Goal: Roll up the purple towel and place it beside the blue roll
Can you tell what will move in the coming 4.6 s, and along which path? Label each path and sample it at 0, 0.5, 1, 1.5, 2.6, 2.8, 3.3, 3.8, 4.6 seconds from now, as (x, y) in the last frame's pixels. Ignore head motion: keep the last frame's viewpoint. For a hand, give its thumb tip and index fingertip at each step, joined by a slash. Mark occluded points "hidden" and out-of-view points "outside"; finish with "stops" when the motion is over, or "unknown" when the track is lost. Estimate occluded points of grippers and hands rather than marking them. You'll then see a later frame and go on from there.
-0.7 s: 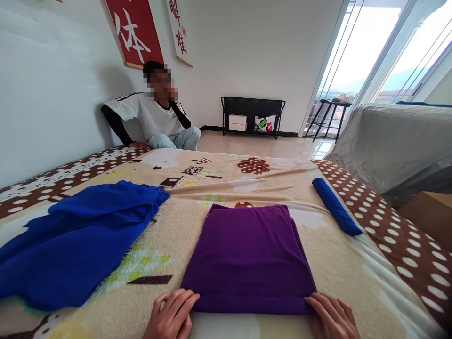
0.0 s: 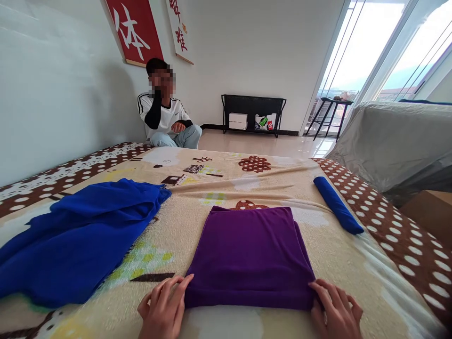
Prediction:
left hand: (180, 294)/(192, 279) (202, 293)/(211, 271) (219, 292)/(223, 267) (236, 291)/(239, 265) (183, 305)/(202, 285) (185, 288)/(203, 274) (214, 288)/(225, 270) (227, 287)/(237, 266) (210, 223)/(207, 219)
right hand: (318, 304)/(310, 287) (299, 301)/(293, 277) (289, 295)/(291, 268) (277, 292)/(279, 268) (319, 313)/(306, 293) (315, 296)/(305, 284) (293, 296)/(281, 278) (275, 289)/(274, 265) (289, 223)/(293, 221)

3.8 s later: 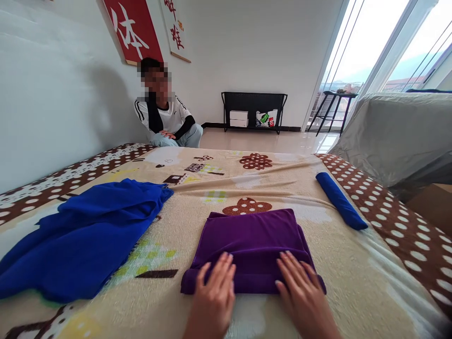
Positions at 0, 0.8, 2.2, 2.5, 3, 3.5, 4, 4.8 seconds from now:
purple towel: (252, 252) (252, 253) (252, 251) (252, 249) (249, 262) (248, 258) stops
left hand: (229, 283)/(238, 263) (212, 221)/(209, 217) (198, 276)/(211, 258) (200, 285)/(217, 269) (196, 290)/(210, 278) (215, 277)/(216, 256) (211, 263)/(212, 245) (206, 244)/(208, 229)
right hand: (277, 285)/(276, 261) (291, 220)/(295, 217) (314, 277)/(304, 259) (314, 289)/(297, 272) (313, 292)/(296, 280) (288, 280)/(288, 256) (285, 255)/(283, 238) (295, 242)/(293, 228)

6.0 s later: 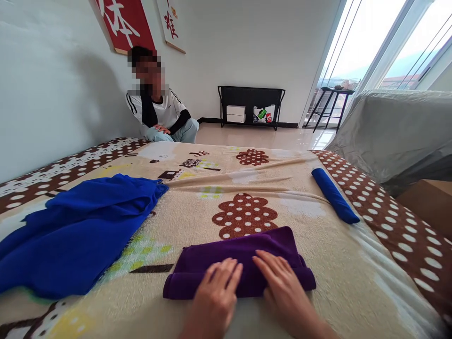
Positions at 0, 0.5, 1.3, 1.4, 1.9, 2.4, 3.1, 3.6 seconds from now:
purple towel: (240, 268) (238, 265) (240, 261) (240, 258) (240, 266) (243, 259) (240, 238) (241, 234)
left hand: (230, 281)/(241, 262) (214, 267)/(219, 246) (193, 289)/(210, 268) (193, 280)/(211, 262) (221, 277)/(236, 254) (204, 270)/(208, 249) (240, 254)/(244, 229) (208, 244)/(210, 229)
right hand: (273, 281)/(255, 258) (270, 257)/(267, 239) (294, 286)/(280, 265) (294, 279)/(278, 261) (273, 281)/(255, 256) (293, 270)/(289, 247) (255, 250)/(250, 228) (280, 237)/(275, 225)

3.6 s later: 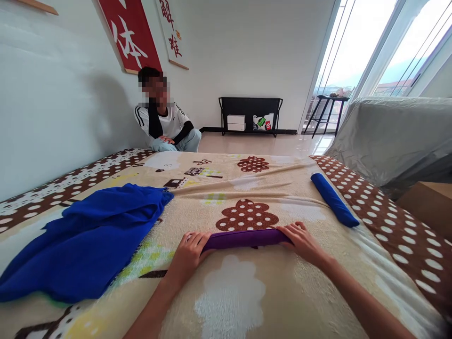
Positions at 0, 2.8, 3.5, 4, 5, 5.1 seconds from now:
purple towel: (244, 238) (329, 194) (320, 196) stops
blue towel: (92, 240) hidden (98, 244) (102, 244) (274, 267) (271, 267)
right hand: (281, 241)/(276, 229) (337, 234)/(335, 218) (326, 256)/(321, 243) (324, 253)/(321, 243) (312, 262)/(303, 251) (289, 278)/(278, 270)

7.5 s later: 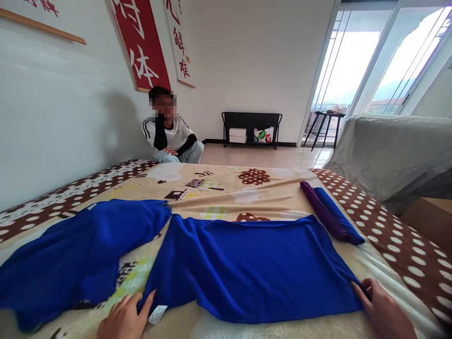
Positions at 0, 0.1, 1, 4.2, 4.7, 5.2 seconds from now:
blue towel: (253, 266) (251, 267) (243, 296) (247, 292) (248, 285) (257, 252)

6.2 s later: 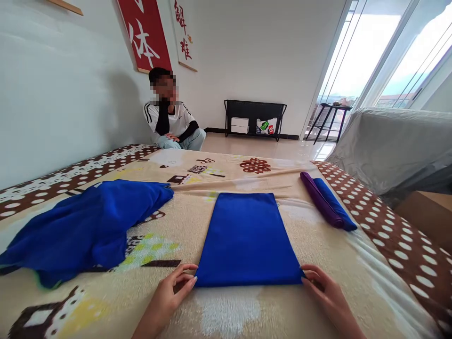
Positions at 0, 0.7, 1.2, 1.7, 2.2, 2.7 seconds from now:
blue towel: (249, 238) (249, 243) (248, 246) (250, 253) stops
left hand: (200, 278)/(200, 269) (197, 283)/(196, 274) (190, 290)/(190, 281) (201, 293)/(205, 281) (209, 280)/(213, 256) (207, 267)/(209, 244)
right hand: (301, 277)/(299, 271) (303, 288)/(302, 277) (309, 295)/(310, 281) unknown

